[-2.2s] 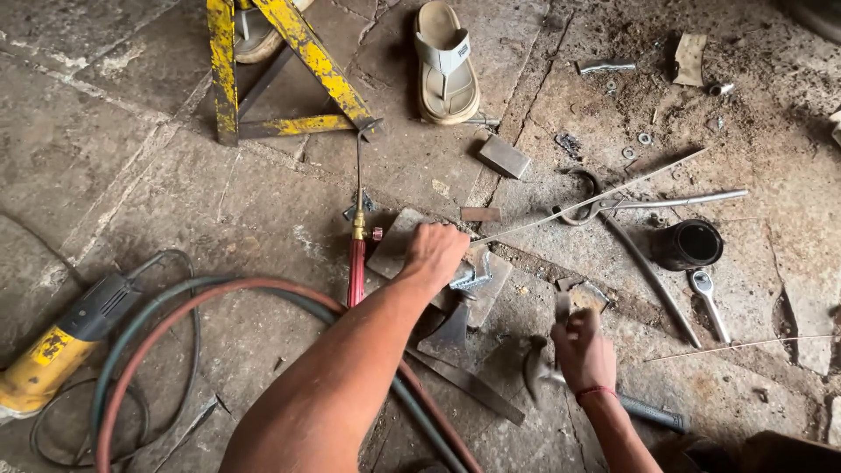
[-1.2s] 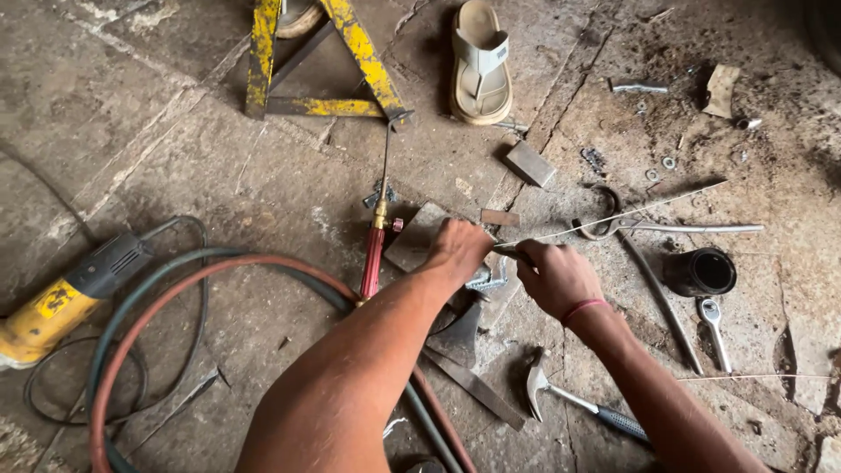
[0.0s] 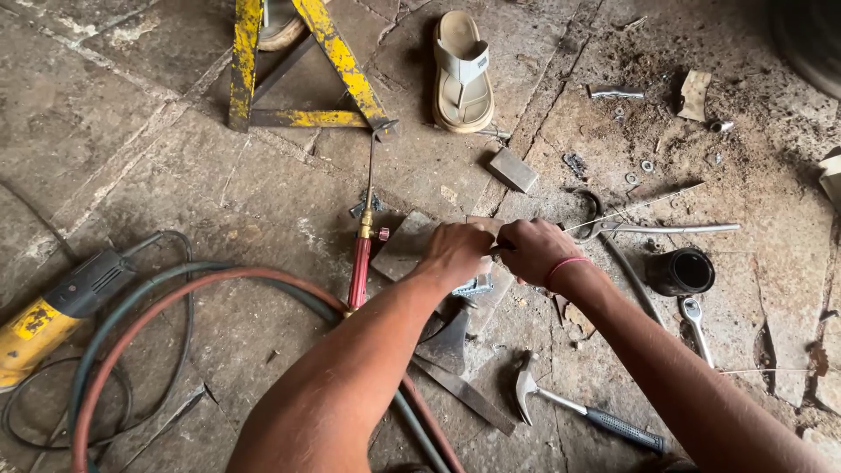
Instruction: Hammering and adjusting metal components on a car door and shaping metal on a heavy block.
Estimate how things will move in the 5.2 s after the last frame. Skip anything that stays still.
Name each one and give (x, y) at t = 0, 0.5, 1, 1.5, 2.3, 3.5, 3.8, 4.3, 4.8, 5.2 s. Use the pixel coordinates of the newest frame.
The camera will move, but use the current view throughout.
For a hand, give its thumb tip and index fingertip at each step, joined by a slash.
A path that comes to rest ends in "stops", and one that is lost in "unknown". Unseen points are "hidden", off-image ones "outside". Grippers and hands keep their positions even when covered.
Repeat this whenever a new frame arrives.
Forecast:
claw hammer with dark grip: (578, 409) (578, 409) (578, 409) (582, 417) (574, 302) (602, 298) (610, 301) (615, 302) (598, 311) (594, 306)
long steel ruler: (598, 219) (604, 217) (604, 221) (595, 233) (603, 227) (601, 218) (607, 215) (614, 213) (606, 236) (605, 236)
left hand: (484, 251)/(470, 260) (497, 239)/(480, 261) (492, 250)/(484, 255) (490, 262)/(484, 266) (483, 250)/(479, 261) (495, 248)/(483, 250) (493, 247)/(480, 246) (496, 250)/(486, 251) (480, 257)/(475, 273) (479, 256)/(476, 271)
right hand: (505, 247)/(507, 255) (504, 243)/(509, 259) (666, 360)/(641, 315) (615, 447)/(620, 428) (586, 346)/(594, 349) (586, 337)/(595, 349) (590, 334)/(600, 341) (599, 340)/(611, 354) (602, 353)/(601, 370) (601, 350)/(601, 364)

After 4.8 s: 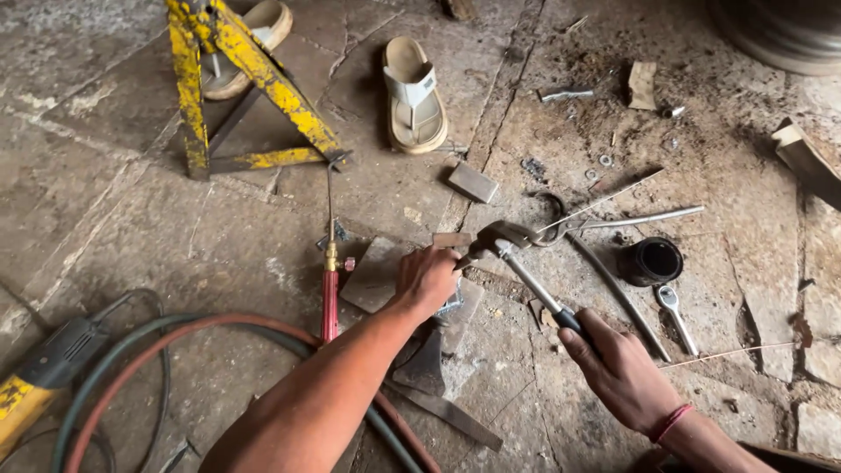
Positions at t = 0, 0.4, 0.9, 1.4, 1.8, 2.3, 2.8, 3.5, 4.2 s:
claw hammer with dark grip: (543, 296) (538, 292) (535, 288) (573, 272) (580, 274) (625, 248) (650, 244) (565, 283) (590, 307)
long steel ruler: (562, 219) (562, 219) (558, 229) (529, 234) (532, 230) (549, 226) (540, 213) (548, 210) (549, 217)
left hand: (448, 262)/(445, 279) (447, 262)/(447, 276) (449, 267)/(450, 279) (454, 265)/(450, 274) (448, 266)/(448, 276) (449, 265)/(445, 278) (437, 268)/(439, 275) (448, 253)/(448, 262) (451, 262)/(449, 255)
right hand: (569, 336)/(575, 353) (567, 333)/(574, 346) (567, 330)/(583, 349) (602, 339)/(604, 321) (600, 332)/(602, 333) (620, 318)/(608, 307) (630, 303)/(617, 305) (605, 316)/(603, 313) (613, 335)/(627, 341)

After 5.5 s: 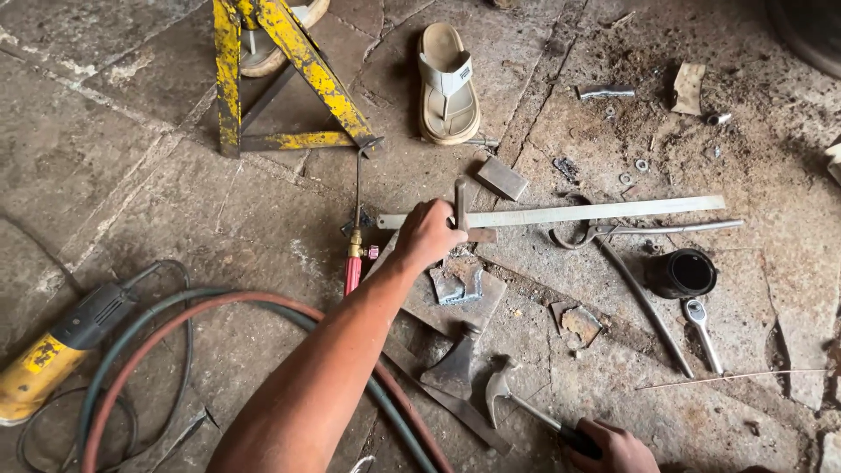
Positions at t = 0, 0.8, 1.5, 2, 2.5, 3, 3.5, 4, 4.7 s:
claw hammer with dark grip: (552, 423) (541, 417) (570, 290) (550, 268) (533, 279) (529, 278) (560, 299) (580, 307) (557, 309)
short steel chisel: (461, 210) (455, 237) (467, 235) (469, 239) (463, 246) (464, 241) (463, 250) (446, 216) (443, 221)
left hand: (460, 235)/(459, 230) (459, 254)/(454, 256) (460, 246)/(458, 254) (455, 247)/(457, 257) (465, 252)/(462, 255) (466, 246)/(463, 252) (468, 226)/(470, 231) (452, 229)/(447, 233) (450, 233)/(443, 235)
right hand: (568, 448)/(572, 434) (563, 449)/(564, 430) (593, 332)/(584, 339) (573, 303)/(566, 313) (554, 318)/(558, 334) (554, 309)/(562, 325) (580, 334)/(583, 324) (591, 341)/(595, 348) (570, 340)/(582, 358)

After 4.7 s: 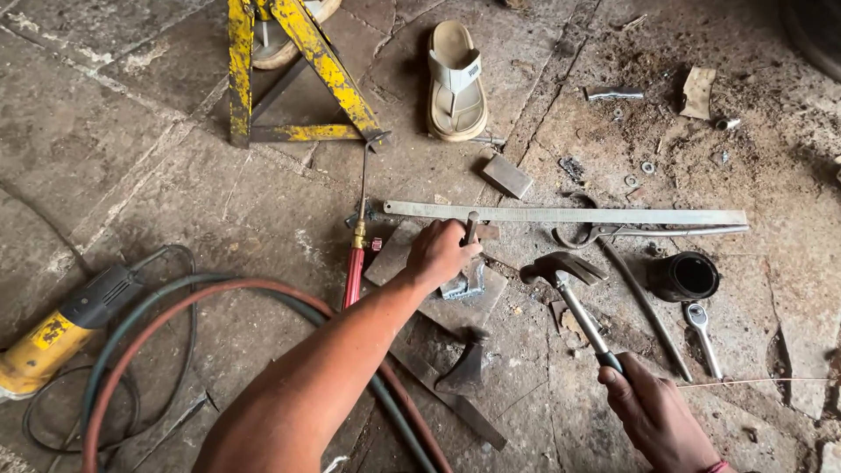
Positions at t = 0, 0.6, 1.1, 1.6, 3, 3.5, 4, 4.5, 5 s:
claw hammer with dark grip: (590, 332) (583, 330) (558, 267) (563, 260) (622, 383) (624, 375) (626, 366) (528, 251) (528, 247)
short steel chisel: (470, 233) (471, 230) (479, 235) (480, 233) (447, 218) (452, 223) (464, 228) stops
left hand: (478, 245)/(470, 246) (475, 242)/(469, 246) (479, 245)/(470, 251) (480, 244)/(472, 250) (462, 235)/(457, 238) (462, 236)/(458, 240) (472, 239)/(465, 239) stops
right hand: (604, 367)/(614, 385) (600, 369)/(603, 386) (577, 306)/(582, 325) (585, 299)/(586, 313) (629, 419)/(634, 421) unknown

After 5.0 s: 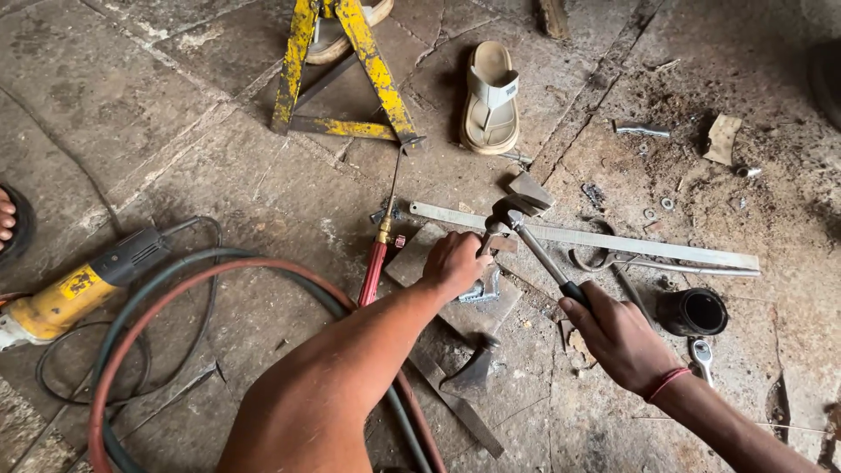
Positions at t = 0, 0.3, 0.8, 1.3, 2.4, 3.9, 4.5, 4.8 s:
claw hammer with dark grip: (553, 268) (552, 262) (587, 253) (564, 256) (591, 240) (579, 360) (580, 377) (573, 385)
short steel chisel: (485, 244) (482, 238) (482, 236) (482, 239) (486, 250) (495, 271) (491, 261) (492, 243)
left hand: (485, 256)/(477, 260) (488, 254)/(479, 255) (488, 249)/(479, 251) (482, 254)/(474, 259) (491, 260)/(475, 263) (488, 285)/(484, 272) (484, 282)/(479, 274) (483, 247)/(481, 240)
right hand: (568, 306)/(578, 322) (564, 294)/(578, 309) (577, 286)/(588, 299) (572, 292)/(580, 311) (595, 289)/(598, 303) (587, 386)/(591, 412) (584, 399)/(594, 423) (580, 410)/(587, 424)

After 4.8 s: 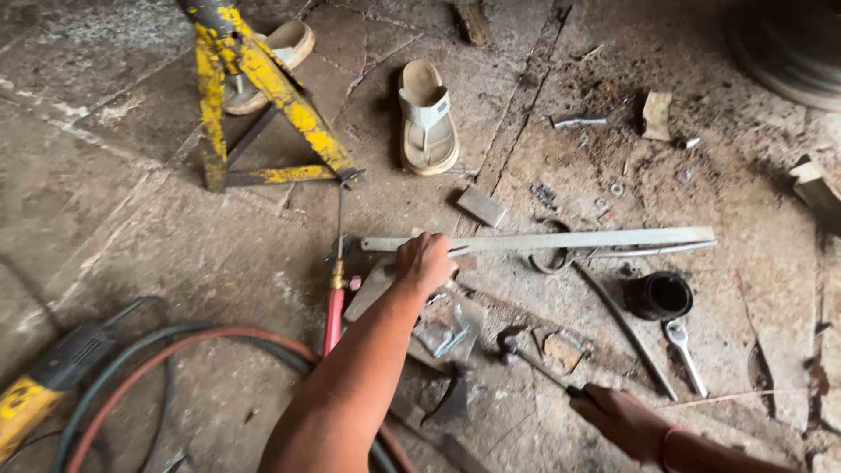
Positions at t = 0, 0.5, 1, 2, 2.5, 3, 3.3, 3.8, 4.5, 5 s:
claw hammer with dark grip: (560, 381) (561, 362) (567, 362) outside stops
short steel chisel: (456, 251) (460, 251) (470, 253) (480, 223) (479, 179) (494, 174) (485, 212) (513, 194) (473, 319) (474, 314)
small welded sheet-metal piece: (443, 327) (443, 327) (443, 327) (504, 225) (505, 182) (543, 190) (534, 207) (580, 218) (518, 333) (612, 334)
left hand: (448, 258)/(445, 251) (450, 246)/(452, 245) (449, 257)/(452, 258) (498, 230)/(498, 218) (498, 206)/(482, 198) (514, 219)/(488, 194) (539, 226)/(501, 231) (533, 246)/(503, 214) (502, 348)/(472, 328) (541, 388)/(503, 383)
right hand: (576, 402)/(588, 414) (578, 406)/(593, 417) (582, 403)/(593, 408) (512, 222)/(498, 212) (517, 213)/(508, 198) (553, 227)/(536, 202) (535, 249)/(537, 225) (578, 255)/(558, 235) (517, 351)/(505, 323) (690, 344)/(681, 343)

